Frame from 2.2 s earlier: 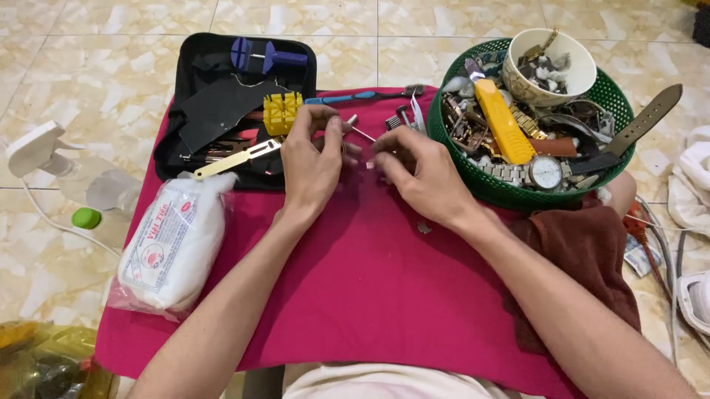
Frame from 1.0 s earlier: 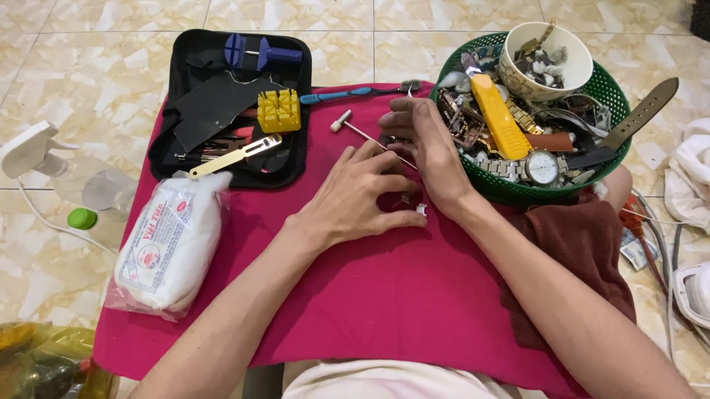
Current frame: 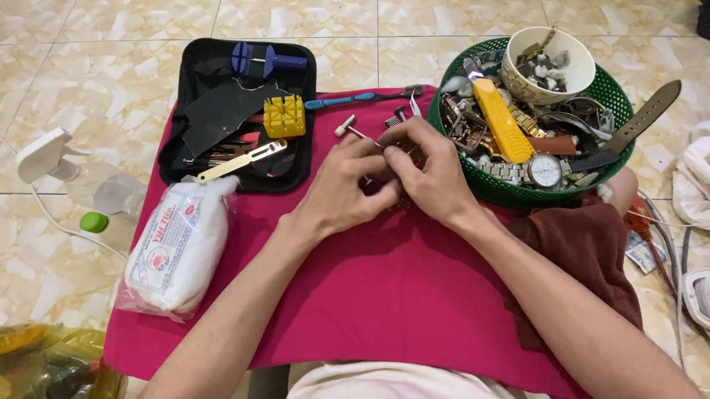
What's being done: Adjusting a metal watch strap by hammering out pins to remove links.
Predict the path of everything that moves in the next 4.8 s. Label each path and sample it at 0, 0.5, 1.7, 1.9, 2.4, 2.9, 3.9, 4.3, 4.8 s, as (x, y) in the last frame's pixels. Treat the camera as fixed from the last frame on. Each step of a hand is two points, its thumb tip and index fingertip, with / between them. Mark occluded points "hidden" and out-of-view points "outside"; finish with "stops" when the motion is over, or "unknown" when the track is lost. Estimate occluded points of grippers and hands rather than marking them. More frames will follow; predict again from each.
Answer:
metal-strap wristwatch: (374, 181) (335, 143) (340, 140) (341, 140) (343, 141) (350, 145) (345, 139) stops
small metal strap link: hidden hidden (388, 204) (387, 203) (374, 197) stops
left hand: (402, 186)/(389, 185) (336, 149)/(334, 113) (366, 145)/(363, 128) (360, 141)/(361, 129) (363, 144)/(363, 127) (369, 153)/(371, 134) (360, 144)/(362, 127) stops
right hand: (390, 150)/(380, 141) (358, 182)/(363, 167) (394, 208)/(382, 193) (399, 201)/(393, 195) (380, 174)/(373, 163) (389, 147)/(379, 137) (368, 172)/(365, 163) (360, 199)/(355, 190) (363, 190)/(361, 187)

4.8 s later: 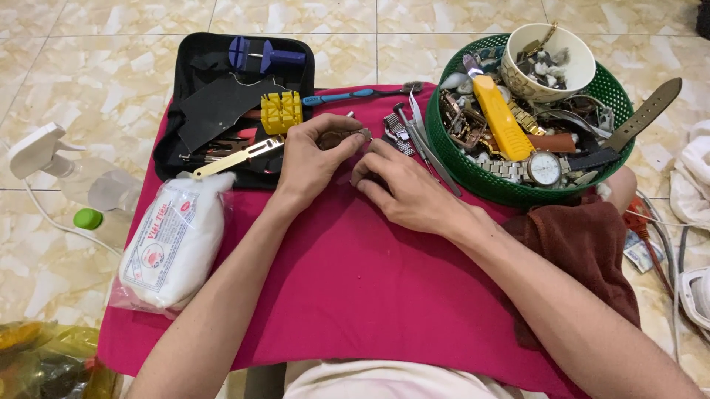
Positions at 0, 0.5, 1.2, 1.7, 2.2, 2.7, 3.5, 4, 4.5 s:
metal-strap wristwatch: (345, 136) (342, 139) (345, 143) (355, 150) (353, 150) (356, 151) (360, 151) (346, 146) (346, 147)
left hand: (360, 141)/(362, 124) (363, 145)/(365, 128) (368, 151)/(371, 128) (368, 158)/(366, 139) (369, 158)/(363, 140) (370, 159)/(362, 144) (369, 159)/(360, 147) (366, 153)/(350, 133) (373, 154)/(354, 130)
right hand: (362, 186)/(360, 183) (358, 183)/(361, 181) (392, 138)/(379, 134) (385, 140)/(392, 124) (385, 142)/(395, 124) (385, 141)/(393, 123) (384, 145)/(385, 131) (384, 148)/(380, 134) (382, 148)/(368, 131)

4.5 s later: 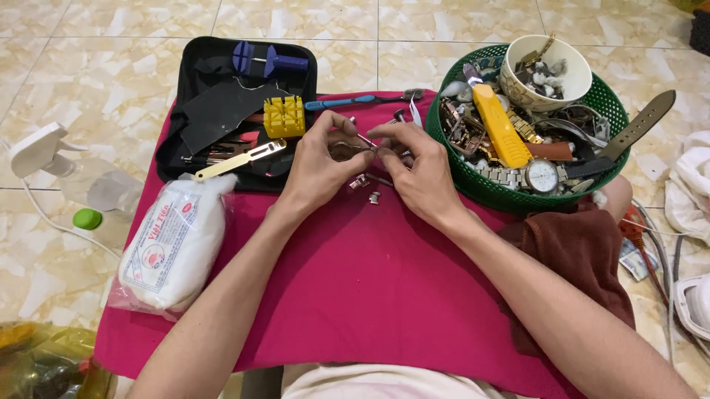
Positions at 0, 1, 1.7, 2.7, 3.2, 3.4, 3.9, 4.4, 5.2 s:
left hand: (373, 159)/(355, 135) (370, 161)/(363, 140) (372, 162)/(371, 141) (373, 161)/(365, 139) (373, 162)/(365, 142) (373, 164)/(365, 143) (373, 157)/(362, 130) stops

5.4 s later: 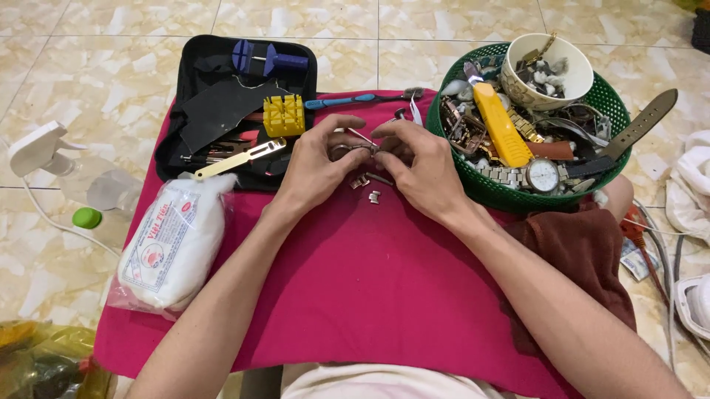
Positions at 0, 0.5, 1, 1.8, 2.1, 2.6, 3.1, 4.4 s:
left hand: (370, 158)/(370, 126) (367, 156)/(366, 127) (368, 161)/(374, 135) (356, 151)/(350, 130) (358, 150)/(347, 129) (365, 159)/(354, 134) (361, 161)/(358, 132) (356, 152)/(332, 121)
right hand: (385, 153)/(372, 134) (380, 161)/(373, 137) (375, 161)/(370, 144) (396, 147)/(395, 142) (388, 152)/(373, 142) (377, 158)/(375, 156) (392, 152)/(375, 144) (397, 152)/(393, 149)

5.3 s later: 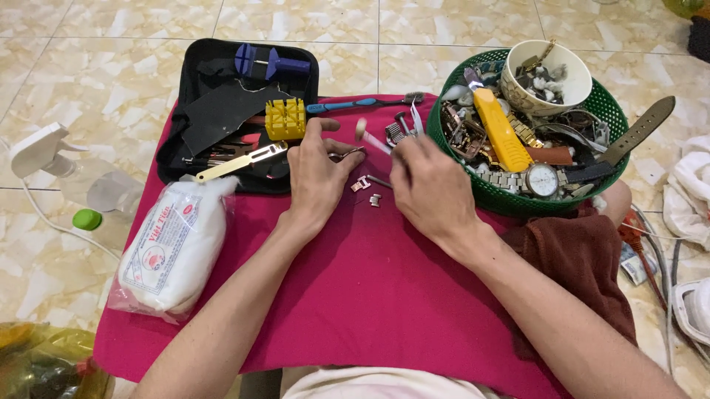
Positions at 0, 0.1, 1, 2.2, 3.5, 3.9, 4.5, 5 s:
small watchmaker's hammer: (376, 142) (377, 141) (383, 130) (379, 160) (385, 159) stops
metal-strap wristwatch: (345, 154) (345, 154) (345, 152) (353, 152) (362, 163) stops
left hand: (361, 159)/(340, 127) (361, 158)/(340, 127) (360, 158)/(345, 125) (346, 139)/(355, 129) (370, 144)/(369, 129) stops
right hand: (400, 159)/(395, 158) (400, 159)/(396, 156) (404, 153)/(400, 150) (381, 165)/(383, 159) (398, 154)/(384, 143) (398, 156)/(388, 150) stops

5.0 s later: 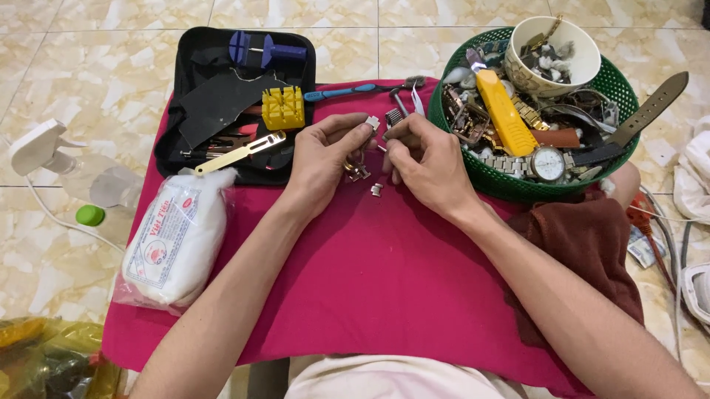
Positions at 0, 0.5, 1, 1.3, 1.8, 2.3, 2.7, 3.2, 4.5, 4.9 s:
metal-strap wristwatch: (357, 155) (357, 154) (358, 154) (358, 155) (365, 156) (362, 143) (366, 146) (354, 187) (351, 151) (375, 144)
left hand: (369, 129)/(365, 114) (368, 129)/(365, 113) (369, 134)/(360, 109) (372, 135)/(364, 113) (376, 138)/(371, 124) (320, 97)/(355, 107) (329, 105)/(354, 129) (346, 119)/(321, 149) (314, 98)/(345, 111) (337, 110)/(352, 113)
right hand: (395, 146)/(384, 141) (395, 146)/(384, 140) (395, 147)/(385, 141) (399, 144)/(386, 139) (398, 143)/(385, 139) (404, 134)/(391, 130) (386, 139)/(381, 135) (379, 140)/(372, 131) (362, 162)/(363, 130) (378, 144)/(383, 130)

